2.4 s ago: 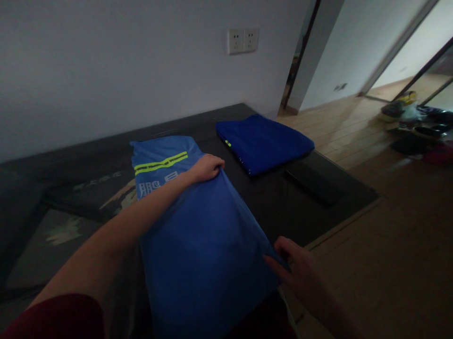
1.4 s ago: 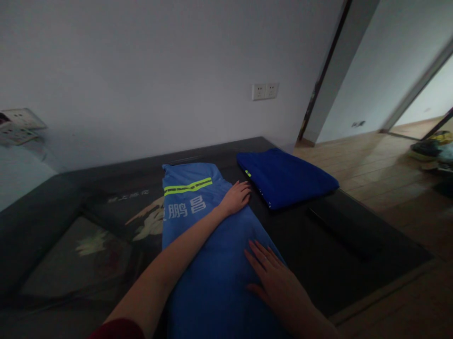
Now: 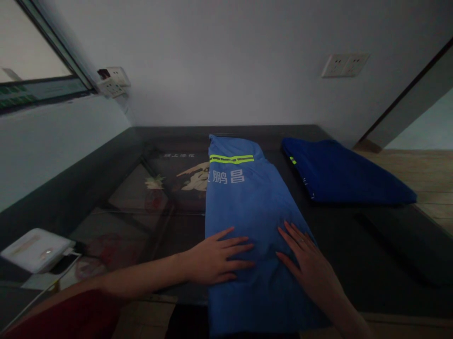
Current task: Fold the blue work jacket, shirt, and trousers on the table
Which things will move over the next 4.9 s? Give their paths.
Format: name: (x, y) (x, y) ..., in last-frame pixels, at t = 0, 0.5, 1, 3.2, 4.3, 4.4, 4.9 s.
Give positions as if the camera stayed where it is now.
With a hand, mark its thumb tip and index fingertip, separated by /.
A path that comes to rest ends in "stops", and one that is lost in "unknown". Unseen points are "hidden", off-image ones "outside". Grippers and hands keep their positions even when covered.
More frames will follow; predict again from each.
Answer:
light blue work shirt with reflective stripe: (251, 218) (251, 218) (251, 218) (237, 185) stops
left hand: (235, 277)/(253, 262) (223, 323)/(251, 297) (230, 318)/(257, 293) unknown
right hand: (277, 253)/(277, 228) (277, 254)/(278, 229) (277, 253)/(277, 229) (249, 146)/(250, 143) stops

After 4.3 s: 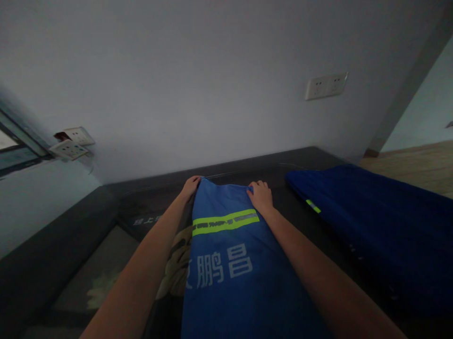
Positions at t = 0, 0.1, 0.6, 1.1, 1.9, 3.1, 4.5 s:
light blue work shirt with reflective stripe: (241, 264) (240, 265) (240, 266) (243, 269) (244, 277) outside outside
left hand: (202, 178)/(204, 180) (200, 181)/(202, 181) (201, 184)/(203, 179) (218, 196)/(212, 186) (203, 188)/(201, 179) (223, 231)/(223, 217) outside
right hand: (249, 190)/(250, 188) (249, 191)/(250, 188) (249, 191)/(249, 188) (236, 196)/(232, 191) (237, 199)/(236, 189) (262, 244)/(259, 219) outside/(305, 327)

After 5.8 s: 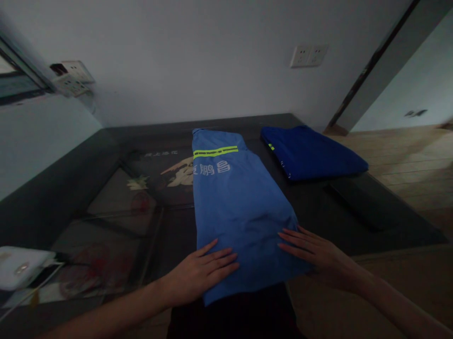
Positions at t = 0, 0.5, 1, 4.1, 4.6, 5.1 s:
light blue work shirt with reflective stripe: (239, 207) (241, 214) (242, 222) (239, 228) (238, 188) (238, 197)
left hand: (217, 275)/(237, 266) (213, 283)/(232, 279) (204, 301)/(228, 284) (147, 251)/(144, 256) (202, 141)/(201, 142) (200, 159)/(196, 154)
right hand: (303, 258)/(280, 247) (311, 265)/(291, 257) (321, 279)/(305, 264) unknown

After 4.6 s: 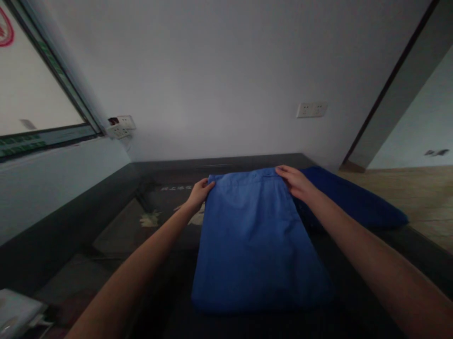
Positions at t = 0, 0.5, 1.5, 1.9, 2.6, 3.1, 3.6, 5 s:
light blue work shirt with reflective stripe: (256, 240) (254, 248) (249, 250) stops
left hand: (219, 184)/(218, 184) (214, 199)/(210, 193) (228, 206)/(228, 195) (228, 207)/(227, 196) (229, 244)/(237, 228) (233, 251)/(241, 233) (231, 278)/(244, 266) (232, 214)/(231, 200)
right hand: (271, 173)/(271, 173) (263, 192)/(263, 191) (244, 207)/(246, 197) unknown

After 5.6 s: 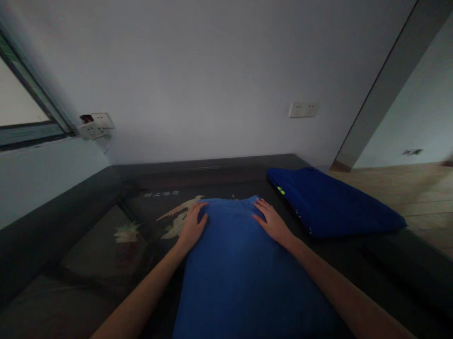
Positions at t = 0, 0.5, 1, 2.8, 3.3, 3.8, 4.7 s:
light blue work shirt with reflective stripe: (244, 268) (244, 268) (245, 259) (344, 194) (338, 201) (333, 198) (338, 191)
left hand: (206, 214)/(208, 204) (196, 213)/(200, 212) unknown
right hand: (253, 214)/(252, 205) (314, 257)/(304, 241) (308, 275)/(291, 263) (393, 199)/(368, 186) (375, 199)/(364, 193) (333, 181)/(334, 180) (309, 177)/(309, 173)

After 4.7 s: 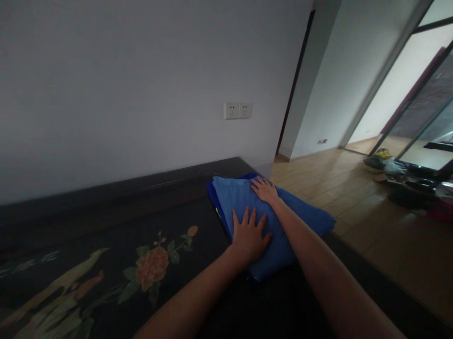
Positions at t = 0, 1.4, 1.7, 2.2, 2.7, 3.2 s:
left hand: (275, 234)/(269, 216) (283, 263)/(282, 236) (284, 262)/(280, 237) (215, 197)/(217, 192) (224, 185)/(223, 184) (221, 179)/(217, 180)
right hand: (250, 186)/(251, 180) (215, 199)/(212, 189) (222, 201)/(222, 188) (290, 254)/(274, 242) (267, 271)/(251, 251) (262, 269)/(247, 250)

